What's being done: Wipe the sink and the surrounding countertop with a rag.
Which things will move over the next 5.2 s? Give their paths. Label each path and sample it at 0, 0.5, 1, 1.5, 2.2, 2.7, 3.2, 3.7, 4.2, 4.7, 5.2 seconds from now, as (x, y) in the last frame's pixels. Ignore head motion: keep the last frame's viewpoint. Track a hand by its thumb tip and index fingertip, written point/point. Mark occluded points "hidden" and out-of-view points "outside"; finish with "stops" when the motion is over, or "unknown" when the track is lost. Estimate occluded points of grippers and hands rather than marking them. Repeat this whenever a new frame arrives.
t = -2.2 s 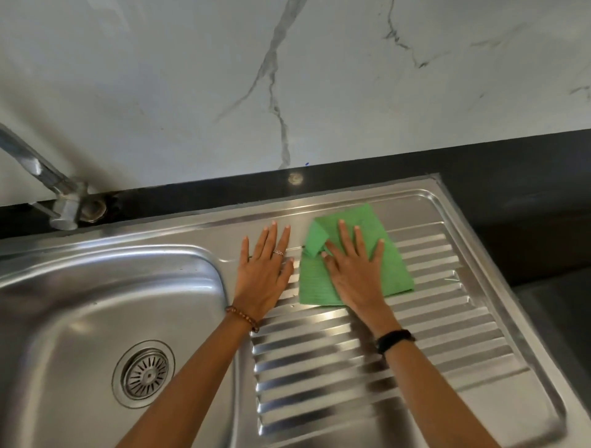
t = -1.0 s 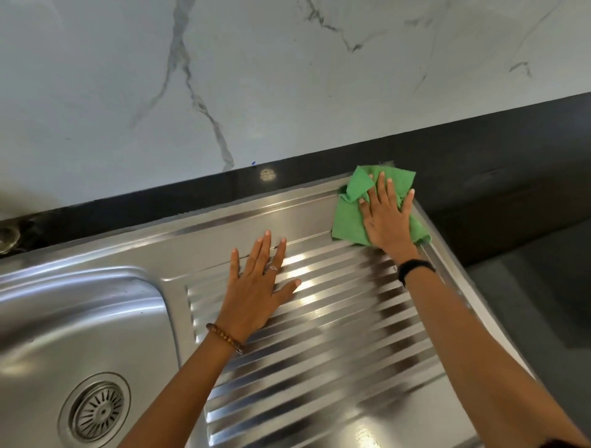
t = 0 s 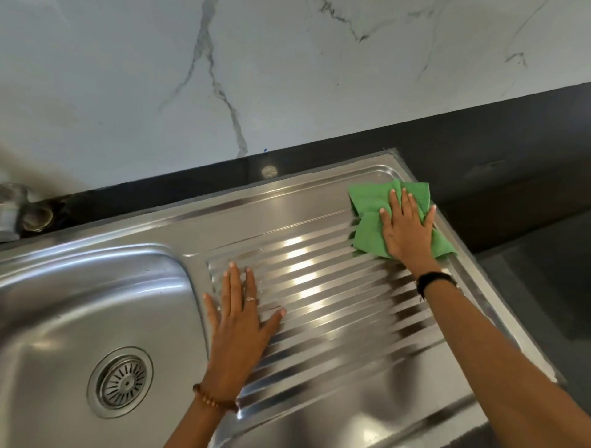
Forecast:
green cleaning cloth: (397, 220) (222, 264) (382, 235) (235, 285) (408, 241) (426, 272) (309, 293) (290, 321) (444, 302) (356, 320) (326, 344)
left hand: (282, 314)/(248, 265) (272, 348)/(188, 307) (263, 363)/(198, 308) (267, 358)/(178, 322) (372, 349)/(325, 302) (385, 357)/(323, 299) (298, 411)/(217, 384) (313, 420)/(232, 387) (394, 404)/(347, 352) (325, 433)/(266, 397) (331, 439)/(255, 404)
right hand: (383, 210)/(395, 192) (200, 264)/(207, 232) (368, 233)/(369, 211) (207, 293)/(207, 260) (400, 237)/(394, 212) (409, 268)/(411, 238) (284, 298)/(287, 265) (272, 335)/(255, 306) (428, 305)/(424, 273) (330, 326)/(331, 288) (314, 359)/(290, 326)

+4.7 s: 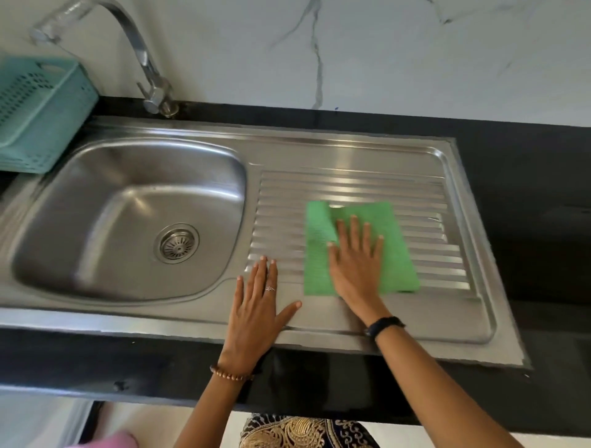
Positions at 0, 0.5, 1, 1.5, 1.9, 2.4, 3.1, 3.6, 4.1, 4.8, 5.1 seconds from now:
green cleaning cloth: (356, 248) (325, 253) (278, 241) (446, 272) (337, 268) (441, 280) (371, 275) (258, 274) (464, 291) (460, 315) (350, 308)
left hand: (299, 299)/(268, 256) (301, 304)/(259, 253) (280, 285)/(248, 248) (359, 311)/(352, 268) (312, 313)/(285, 266) (345, 336)/(327, 281) (272, 327)/(247, 280) (243, 331)/(214, 285) (332, 368)/(322, 303) (293, 392)/(279, 310) (251, 343)/(243, 302)
right hand: (333, 242)/(345, 219) (311, 256)/(303, 232) (253, 254)/(252, 227) (430, 272)/(432, 245) (314, 272)/(311, 243) (425, 280)/(425, 250) (345, 282)/(339, 253) (239, 294)/(229, 266) (450, 306)/(440, 274) (428, 330)/(425, 296) (325, 331)/(315, 300)

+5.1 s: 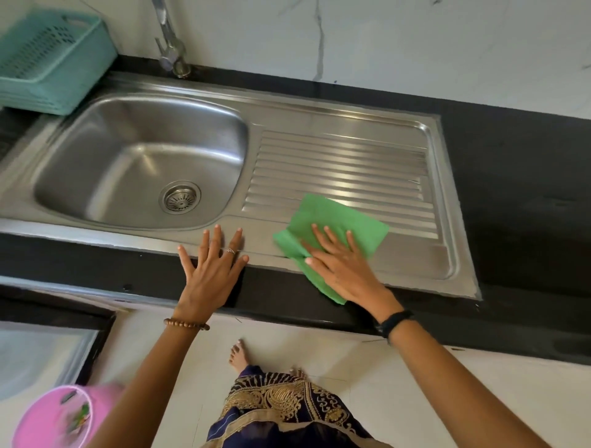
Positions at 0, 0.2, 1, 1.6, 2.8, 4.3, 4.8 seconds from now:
green cleaning cloth: (332, 243) (254, 226) (218, 228) (196, 226) (47, 230) (97, 116) (118, 106)
left hand: (244, 258)/(239, 229) (213, 255)/(200, 225) (156, 239)/(154, 217) (91, 221)/(93, 203) outside (50, 128)/(61, 130) (55, 138)/(65, 129)
right hand: (309, 260)/(302, 236) (231, 246)/(228, 220) (202, 251)/(193, 227) (182, 248)/(178, 229) (38, 229)/(36, 221) (77, 115)/(99, 114) (101, 107)/(120, 94)

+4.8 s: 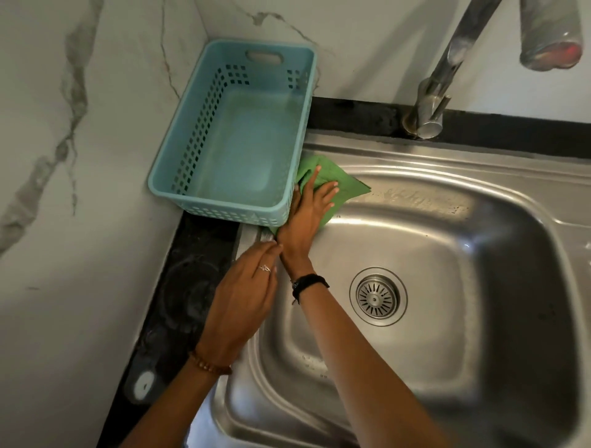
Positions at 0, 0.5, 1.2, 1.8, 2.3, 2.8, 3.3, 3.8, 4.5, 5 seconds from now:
green cleaning cloth: (319, 188) (342, 173) (376, 175) (485, 200) (508, 258) (505, 247) (518, 277) (525, 382) (426, 417) (461, 411)
left hand: (269, 267)/(274, 247) (326, 244)/(331, 194) (322, 212)/(326, 161) (344, 216)/(350, 167) (407, 355)/(404, 299) outside/(426, 427) outside/(427, 432) outside/(412, 399) outside/(330, 366) outside/(288, 336)
right hand: (297, 191)/(321, 168) (340, 186)/(333, 152) (362, 196)/(348, 155) (505, 229)/(472, 184) (487, 283)/(491, 276) (493, 271)/(476, 254) (502, 297)/(495, 287) (516, 394)/(512, 384) (401, 402)/(399, 408) (449, 402)/(452, 391)

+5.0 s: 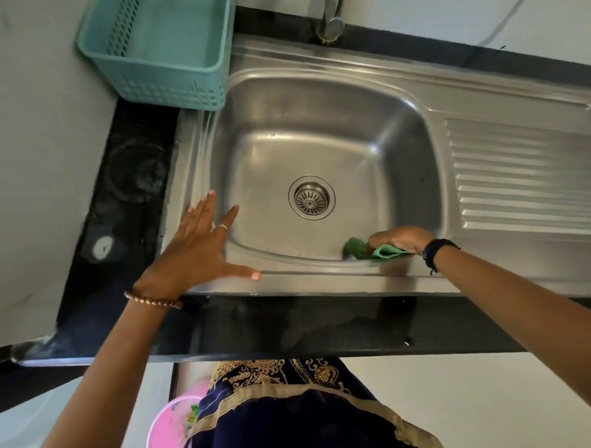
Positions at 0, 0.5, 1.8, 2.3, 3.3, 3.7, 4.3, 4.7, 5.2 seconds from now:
green cleaning cloth: (375, 250) (257, 251) (232, 150) (234, 173) (267, 90) (331, 99) (365, 144) (331, 154) (372, 168)
left hand: (260, 279)/(237, 198) (243, 272)/(204, 182) (236, 146)/(219, 125) (242, 136)/(226, 152) (271, 92)/(251, 66) (275, 105)/(254, 72) (310, 136)/(311, 155) (302, 128)/(318, 131) (310, 130)/(325, 92)
right hand: (366, 242)/(369, 244) (253, 237)/(254, 254) (225, 141)/(217, 134) (227, 168)/(216, 176) (267, 99)/(263, 103) (329, 101)/(332, 107) (375, 146)/(368, 131) (375, 143)/(350, 134) (449, 108)/(400, 129)

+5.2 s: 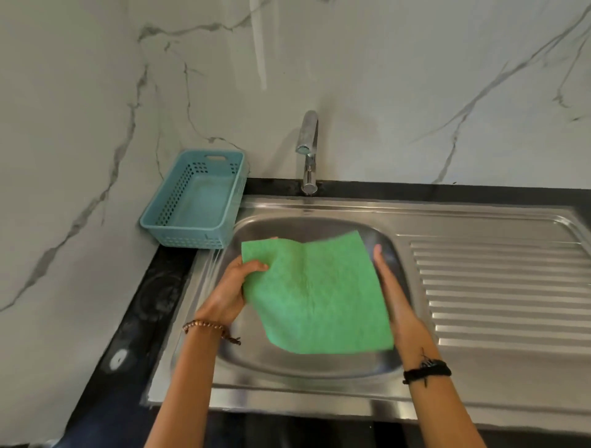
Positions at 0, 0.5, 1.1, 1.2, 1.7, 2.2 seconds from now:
green cleaning cloth: (318, 295) (327, 297) (328, 264) (317, 270) (249, 262) (201, 190)
left hand: (269, 268)/(279, 243) (286, 297)/(287, 276) (305, 270)/(289, 242) (291, 266)/(278, 247) (225, 269)/(232, 250) (180, 185)/(186, 173)
right hand: (371, 249)/(338, 264) (351, 276)/(344, 258) (334, 250)/(326, 247) (330, 247)/(316, 244) (262, 274)/(262, 229) (209, 189)/(219, 165)

